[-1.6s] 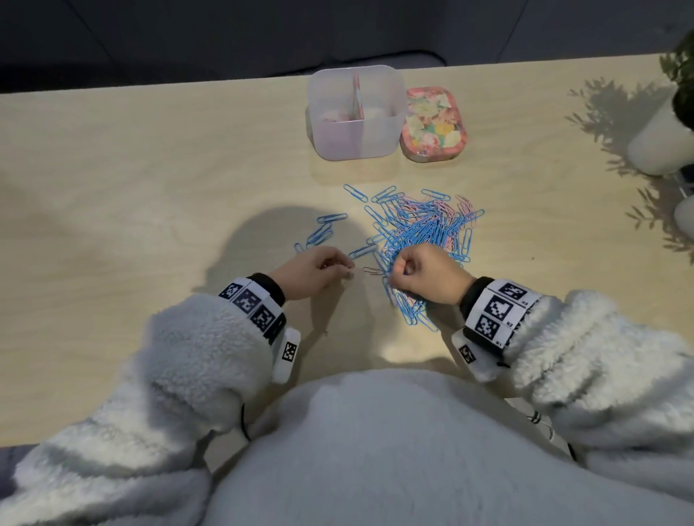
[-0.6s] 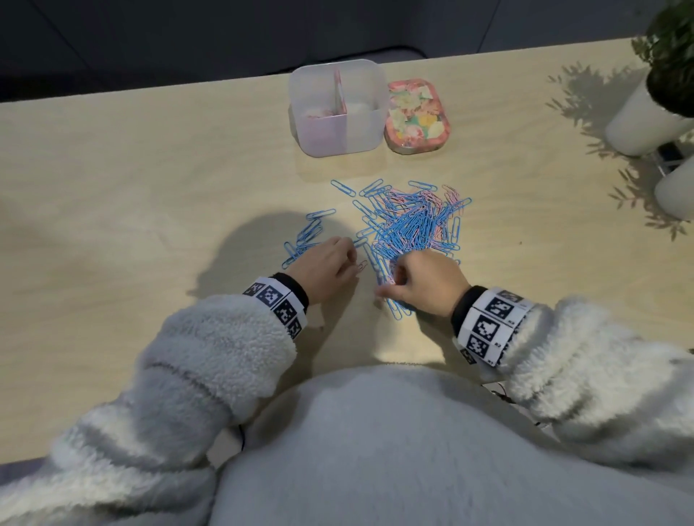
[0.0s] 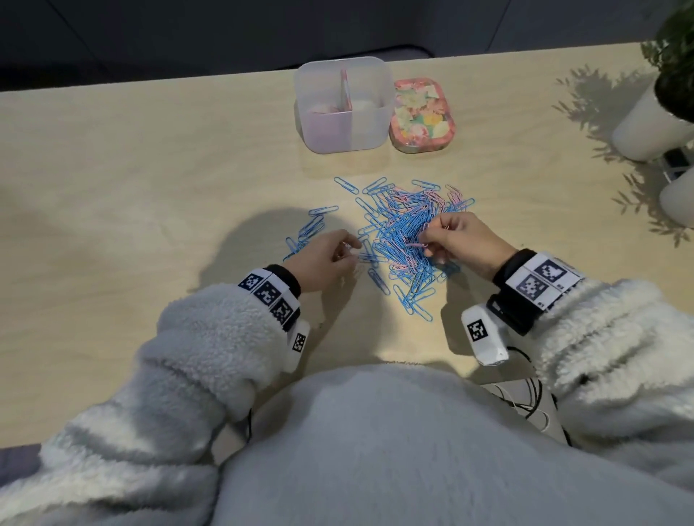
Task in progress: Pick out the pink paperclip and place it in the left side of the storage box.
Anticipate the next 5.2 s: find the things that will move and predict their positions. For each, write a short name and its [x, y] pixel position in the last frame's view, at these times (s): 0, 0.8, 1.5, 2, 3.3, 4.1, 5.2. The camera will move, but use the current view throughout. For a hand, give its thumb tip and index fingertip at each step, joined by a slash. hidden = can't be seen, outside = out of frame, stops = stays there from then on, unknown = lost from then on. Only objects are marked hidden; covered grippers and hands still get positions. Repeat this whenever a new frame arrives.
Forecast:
bunch of pink paperclips: [425, 241] [410, 250] [390, 176] [349, 165] [356, 158] hidden [318, 110]
left hand: [353, 256]/[360, 251] [343, 271]/[347, 268] [362, 270]/[355, 266] [327, 152]/[329, 168] [294, 168]/[298, 179] [324, 85]/[317, 79] [302, 221]/[299, 218]
right hand: [418, 236]/[429, 240] [402, 254]/[401, 260] [385, 158]/[382, 156] [333, 149]/[334, 136] [354, 162]/[352, 169] [347, 141]/[355, 145] [334, 134]/[321, 134]

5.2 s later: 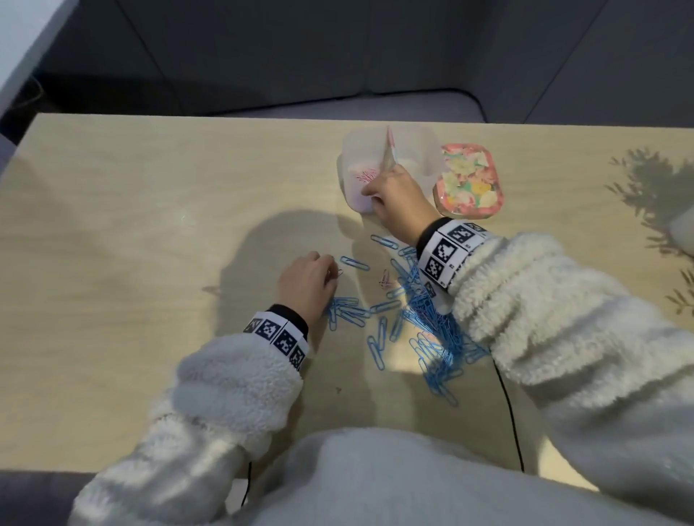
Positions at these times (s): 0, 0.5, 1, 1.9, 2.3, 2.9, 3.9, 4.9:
bunch of pink paperclips: hidden hidden [474, 265] [487, 272] [485, 269] hidden [493, 279] [484, 267]
left hand: [334, 276]/[332, 271] [346, 279]/[338, 272] [357, 288]/[354, 283] [400, 258]/[400, 254] [401, 263]/[398, 262] [413, 264]/[407, 262] [422, 263]/[418, 266] [432, 257]/[435, 263]
right hand: [379, 197]/[365, 193] [385, 284]/[382, 280] [480, 248]/[468, 255] [471, 279]/[475, 286] [482, 255]/[483, 269] [436, 260]/[445, 264] [472, 284]/[478, 290] [471, 269]/[473, 274]

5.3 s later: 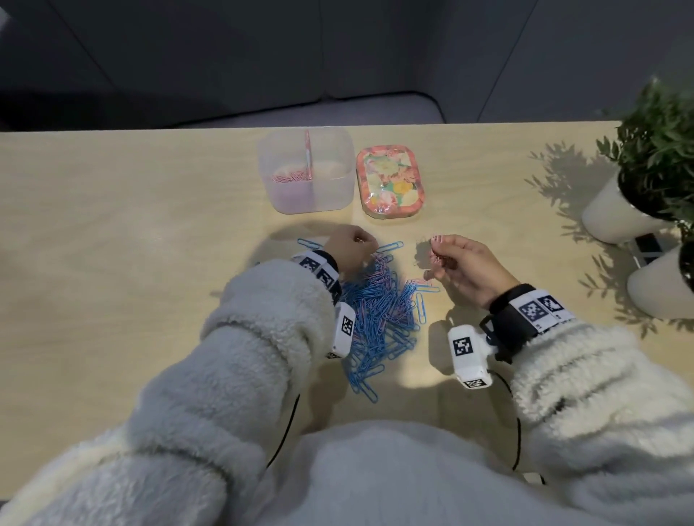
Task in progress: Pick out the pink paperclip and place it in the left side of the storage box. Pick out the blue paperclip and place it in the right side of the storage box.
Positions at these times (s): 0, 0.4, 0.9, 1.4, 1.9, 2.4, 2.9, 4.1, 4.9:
bunch of pink paperclips: hidden hidden hidden hidden hidden hidden [367, 260] [380, 263] [410, 269]
small bunch of pink paperclips: [357, 254] [363, 257] [292, 179] hidden hidden hidden hidden hidden hidden
left hand: [374, 243]/[375, 246] [370, 263]/[364, 262] [304, 181]/[303, 185] [282, 153]/[280, 137] [305, 299]/[316, 288] [335, 307]/[337, 303] [347, 283]/[336, 276] [329, 278]/[332, 278] [343, 275]/[342, 276]
right hand: [431, 246]/[431, 245] [418, 237]/[426, 257] [378, 259]/[374, 260] [354, 184]/[361, 188] [286, 167]/[276, 154] [361, 278]/[352, 281] [355, 266]/[352, 266] [368, 276]/[374, 272] [404, 252]/[395, 259]

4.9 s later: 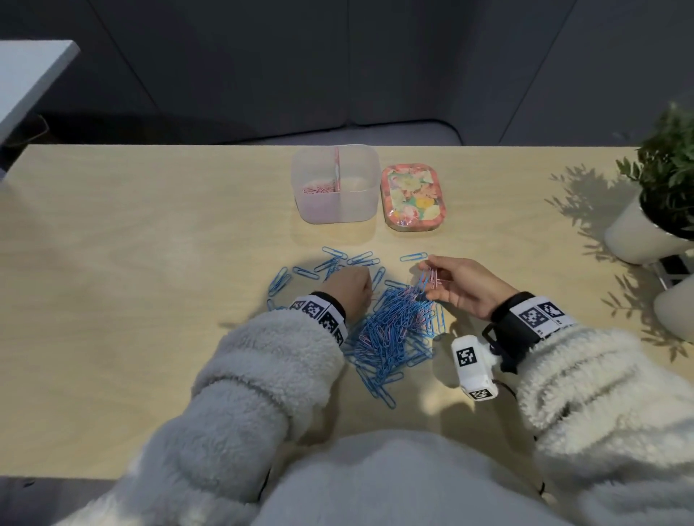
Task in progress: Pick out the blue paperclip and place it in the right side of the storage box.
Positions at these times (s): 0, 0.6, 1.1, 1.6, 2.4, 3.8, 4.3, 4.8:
bunch of pink paperclips: [430, 279] hidden hidden hidden [453, 284] hidden [453, 288] [445, 289]
left hand: [365, 282]/[363, 284] [388, 269]/[396, 274] [403, 271]/[397, 272] [395, 262]/[396, 266] [381, 269]/[379, 280] [388, 276]/[389, 271] [378, 266]/[383, 274] [371, 277]/[374, 274]
right hand: [425, 262]/[416, 268] [467, 265]/[470, 271] [460, 274]/[455, 275] [438, 291]/[450, 291] [452, 287]/[445, 286] [453, 295]/[458, 298] [450, 275]/[440, 274] [430, 298]/[436, 299]

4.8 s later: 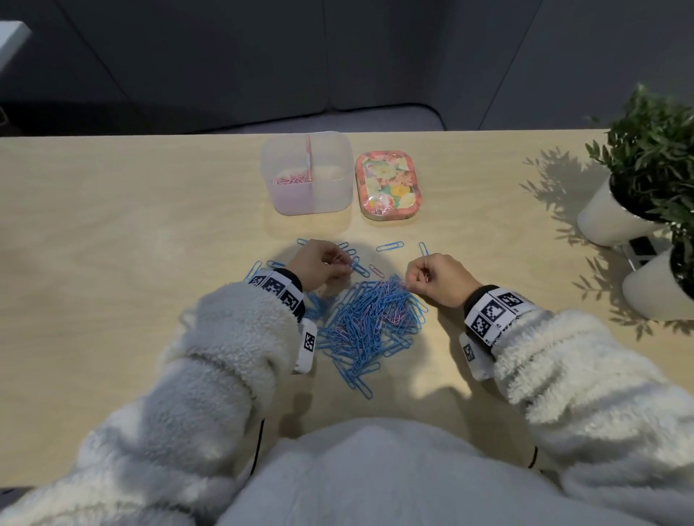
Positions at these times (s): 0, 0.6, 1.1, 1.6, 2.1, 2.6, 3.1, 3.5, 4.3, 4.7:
bunch of pink paperclips: [421, 278] [382, 257] [375, 274] hidden hidden hidden hidden hidden hidden hidden
left hand: [346, 268]/[349, 265] [313, 264]/[317, 253] [299, 265]/[302, 265] [314, 269]/[310, 268] [290, 183]/[296, 187] [278, 212]/[285, 211] [324, 273]/[326, 272] [360, 312]/[351, 297] [373, 288]/[365, 282] [354, 279]/[355, 281]
right hand: [406, 287]/[412, 288] [373, 276]/[379, 277] [361, 256]/[357, 262] [323, 292]/[327, 291] [332, 277]/[339, 279] [296, 145]/[283, 146] [358, 179]/[338, 182] [382, 310]/[375, 289] [397, 275]/[398, 276] [426, 259]/[417, 259]

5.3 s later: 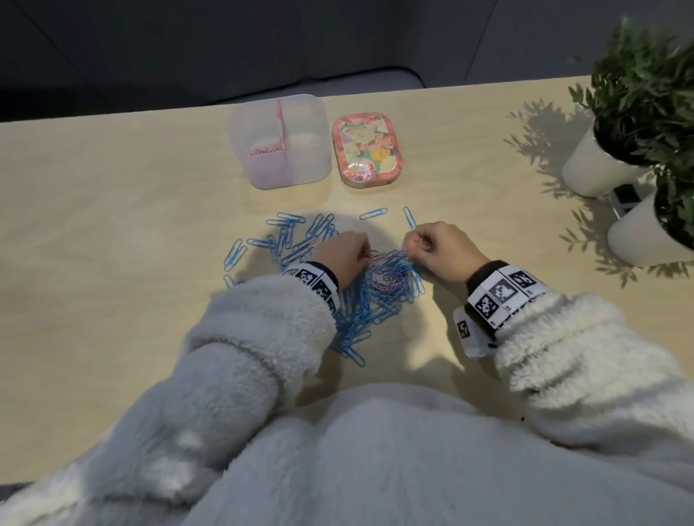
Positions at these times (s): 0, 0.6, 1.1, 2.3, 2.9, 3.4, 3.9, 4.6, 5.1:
bunch of pink paperclips: hidden hidden hidden [425, 255] hidden hidden [452, 240] [435, 251] [424, 258]
left hand: [365, 253]/[365, 252] [374, 249]/[372, 249] [370, 252]/[361, 259] [372, 239]/[373, 254] [378, 263]/[376, 262] [365, 252]/[365, 250] [388, 256]/[381, 268] [383, 258]/[379, 262] [373, 261]/[369, 261]
right hand: [411, 257]/[412, 256] [392, 247]/[389, 243] [440, 213]/[439, 214] [401, 266]/[400, 260] [414, 248]/[405, 252] [404, 258]/[402, 262] [447, 227]/[447, 224] [422, 271]/[417, 270] [408, 273]/[410, 270]

